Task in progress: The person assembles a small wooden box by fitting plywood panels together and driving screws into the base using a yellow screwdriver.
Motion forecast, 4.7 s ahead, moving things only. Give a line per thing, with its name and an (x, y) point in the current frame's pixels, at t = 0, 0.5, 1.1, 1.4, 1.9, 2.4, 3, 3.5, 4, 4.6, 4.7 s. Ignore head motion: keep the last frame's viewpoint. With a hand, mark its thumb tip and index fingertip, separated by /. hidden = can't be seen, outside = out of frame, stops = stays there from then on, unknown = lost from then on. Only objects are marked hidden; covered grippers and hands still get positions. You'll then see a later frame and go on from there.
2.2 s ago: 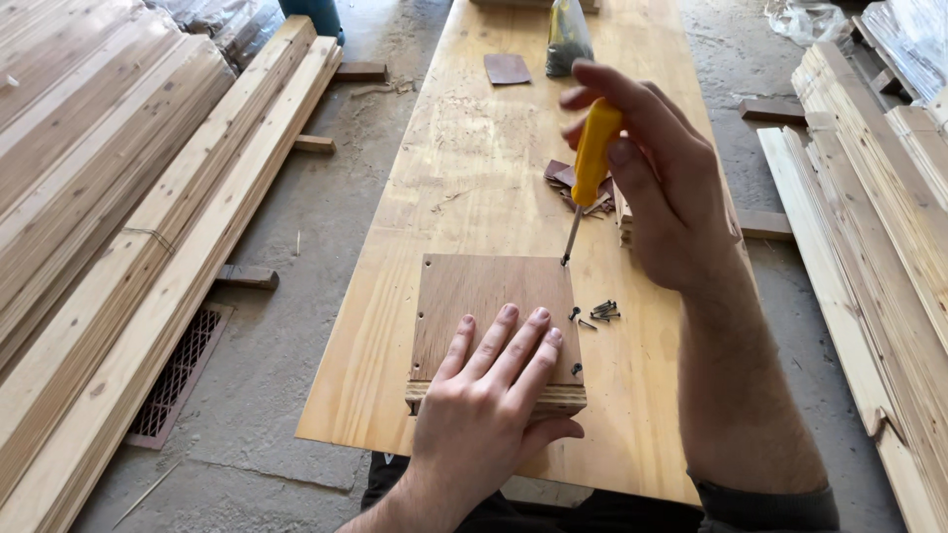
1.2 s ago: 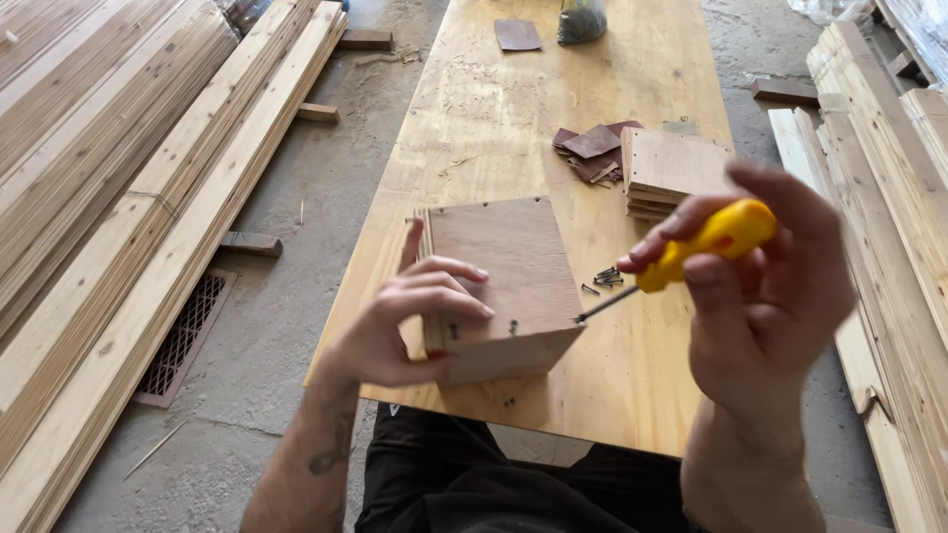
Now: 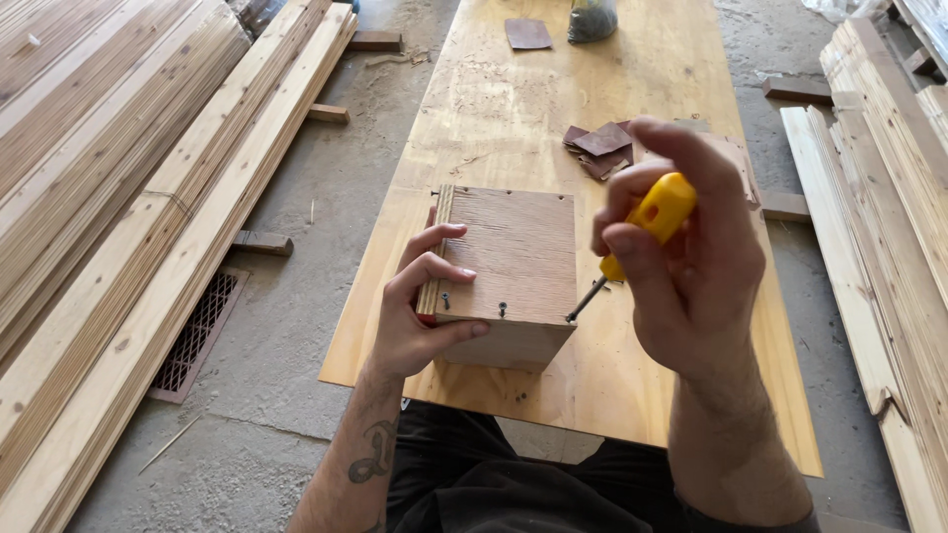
yellow screwdriver: (634, 244) (625, 244) (625, 254) (624, 258) (633, 248) (636, 240) (639, 258) (646, 253) (642, 264) (618, 260) (633, 234)
right hand: (622, 208)/(654, 157) (595, 202)/(642, 155) (595, 194)/(625, 171) (636, 261)/(596, 178) (671, 206)/(651, 109) (608, 186)/(687, 78) (623, 212)/(654, 158) (620, 206)/(670, 172) (646, 280)/(620, 255) (624, 272)/(606, 215) (607, 230)/(664, 160)

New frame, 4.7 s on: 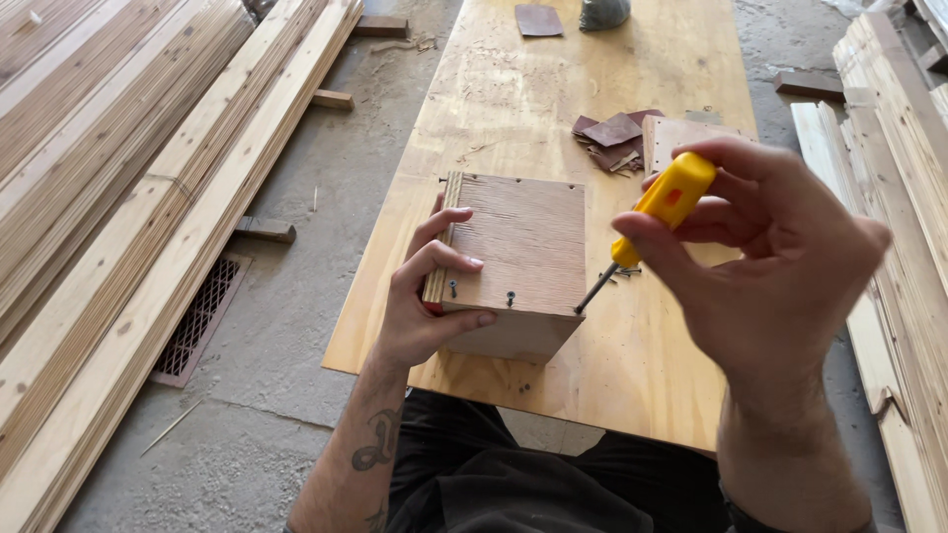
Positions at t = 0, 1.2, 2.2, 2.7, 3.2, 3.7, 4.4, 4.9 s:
yellow screwdriver: (649, 224) (660, 251) (654, 243) (646, 246) (627, 239) (652, 244) (625, 256) (670, 258)
right hand: (622, 219)/(684, 148) (648, 180)/(671, 181) (754, 245)/(708, 266) (684, 191)/(665, 245) (629, 180)/(647, 249) (633, 219)/(623, 276) (652, 202)/(617, 249) (733, 176)/(691, 234)

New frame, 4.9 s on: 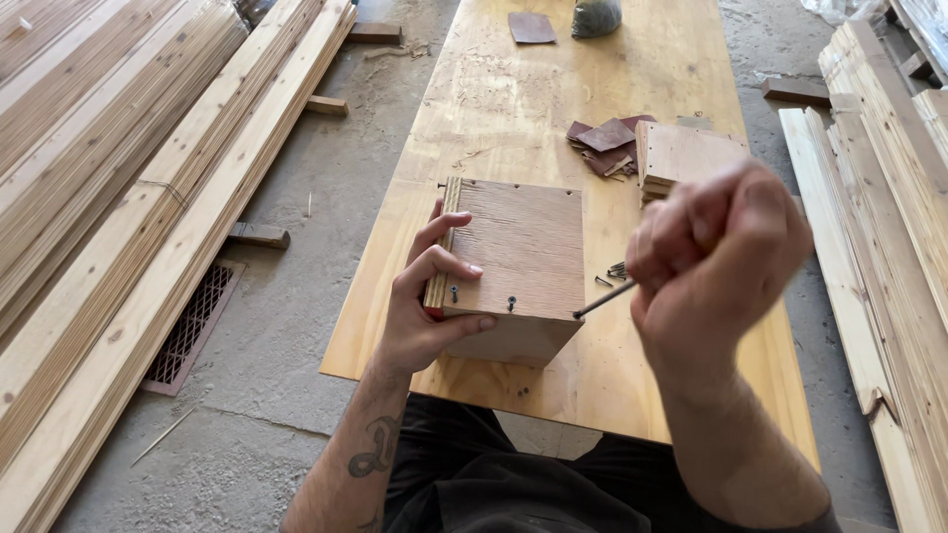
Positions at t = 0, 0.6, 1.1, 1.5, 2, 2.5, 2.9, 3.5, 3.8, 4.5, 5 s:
yellow screwdriver: (667, 264) (644, 232) (642, 234) (732, 188) (596, 198) (548, 230) (540, 225) (558, 228) (570, 226) (550, 234) (558, 216)
small plywood box: (510, 272) (520, 271) (521, 274) (520, 277) (521, 273) (515, 276) (517, 278) (515, 278) (524, 281) stops
left hand: (494, 320)/(475, 281) (508, 325)/(484, 279) (505, 319)/(484, 280) (502, 315)/(492, 276) (529, 308)/(514, 306) (527, 307)/(512, 311) (525, 324)/(512, 295) (501, 323)/(470, 245) (502, 327)/(474, 271) (601, 288)/(551, 239) (592, 273)/(566, 228)
right hand: (728, 184)/(687, 240) (710, 220)/(649, 241) (707, 186)/(643, 173) (736, 163)/(718, 128) (612, 173)/(593, 134) (569, 236)/(519, 168) (521, 224)/(507, 140) (564, 205)/(539, 149) (549, 183)/(555, 128) (566, 194)/(541, 138) (551, 234)/(577, 142)

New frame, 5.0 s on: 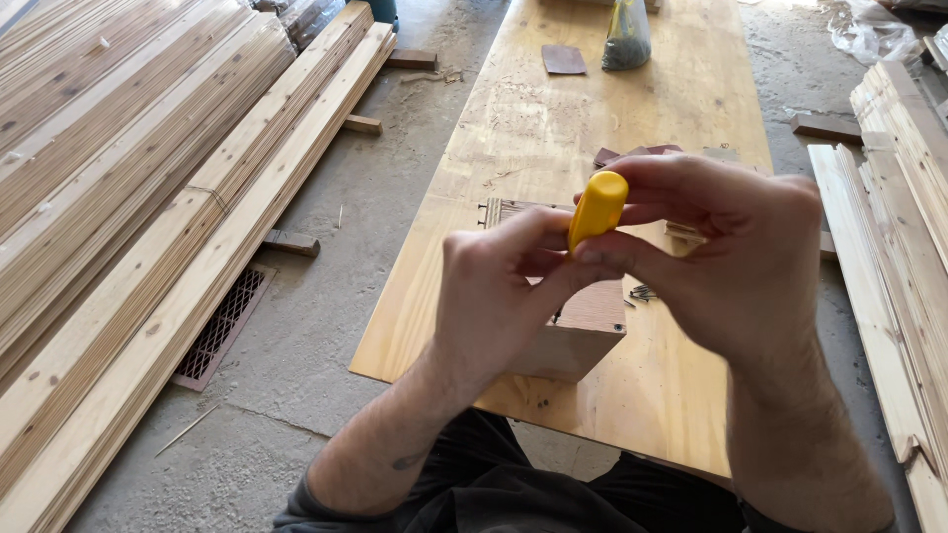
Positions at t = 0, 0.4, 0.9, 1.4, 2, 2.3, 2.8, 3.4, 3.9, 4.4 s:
yellow screwdriver: (590, 228) (618, 239) (603, 234) (604, 233) (604, 216) (599, 241) (583, 238) (588, 259) (595, 234) (578, 259)
left hand: (618, 282)/(596, 240) (620, 276)/(637, 266) (611, 268)/(617, 264) (636, 285)/(623, 216) (613, 233)/(586, 230) (594, 264)/(620, 254) (590, 266)/(611, 265) (604, 277)/(577, 270) (614, 279)/(608, 255) (572, 280)/(588, 281)
right hand: (582, 244)/(610, 163) (578, 220)/(570, 194) (587, 204)/(569, 174) (580, 197)/(582, 158) (584, 171)/(596, 142) (598, 219)/(560, 194) (603, 212)/(542, 180) (594, 247)/(535, 179) (586, 201)/(569, 146) (542, 279)/(557, 220)

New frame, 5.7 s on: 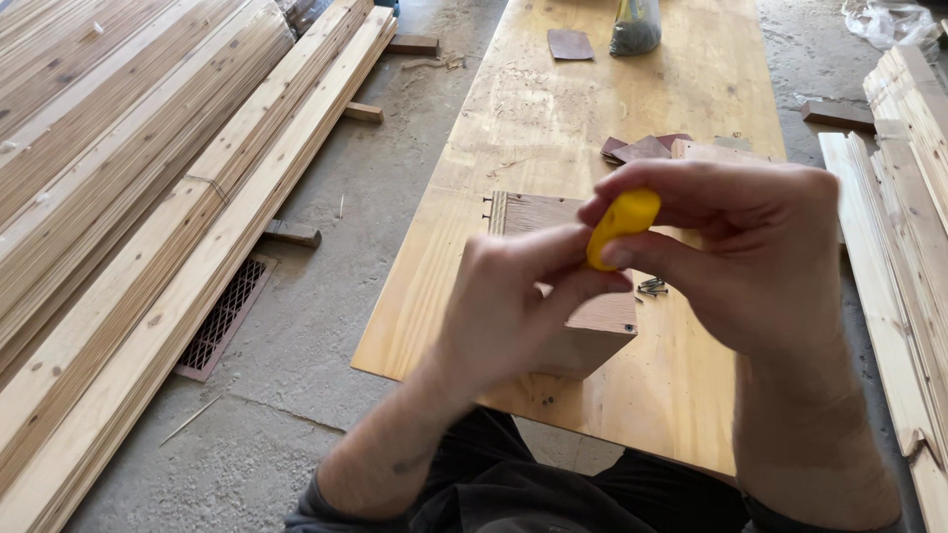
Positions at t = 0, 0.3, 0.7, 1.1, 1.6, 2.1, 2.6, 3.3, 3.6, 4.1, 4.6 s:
yellow screwdriver: (612, 241) (606, 235) (600, 251) (590, 245) (635, 245) (641, 247) (612, 252) (596, 246) (603, 258) (602, 253) (593, 235)
left hand: (616, 262)/(610, 227) (602, 280)/(618, 276) (620, 274)/(601, 250) (602, 289)/(617, 274) (538, 367)/(554, 250) (541, 329)/(538, 278) (595, 295)/(592, 288) (584, 291)/(583, 308) (579, 298)/(593, 309) (578, 296)/(582, 320) (579, 291)/(585, 303)
right hand: (594, 256)/(593, 208) (592, 216)/(600, 138) (570, 262)/(585, 220) (599, 236)/(557, 174) (605, 249)/(604, 247) (704, 225)/(624, 240) (667, 211)/(569, 171) (609, 206)/(580, 145) (633, 270)/(580, 252) (598, 231)/(589, 165) (561, 227)/(620, 168)

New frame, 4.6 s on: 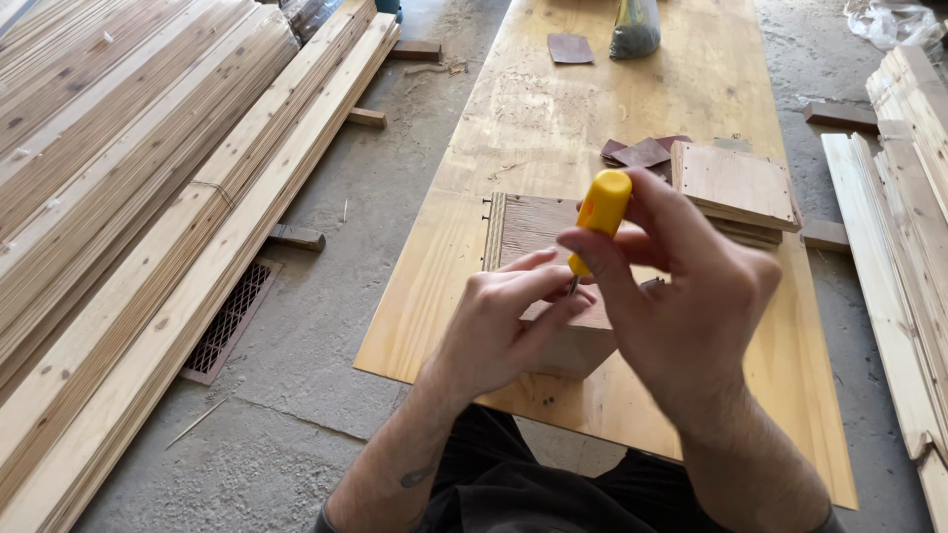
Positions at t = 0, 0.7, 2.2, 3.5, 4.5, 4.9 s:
yellow screwdriver: (591, 237) (584, 243) (585, 243) (600, 251) (599, 270) (616, 231)
left hand: (578, 292)/(584, 303) (583, 299)/(590, 286) (577, 292)/(591, 306) (542, 284)/(582, 251) (690, 212)/(646, 281) (671, 169)/(629, 254)
right hand: (560, 229)/(615, 171) (566, 263)/(543, 221) (568, 280)/(550, 222) (571, 282)/(577, 228) (543, 347)/(582, 317) (541, 343)/(583, 333)

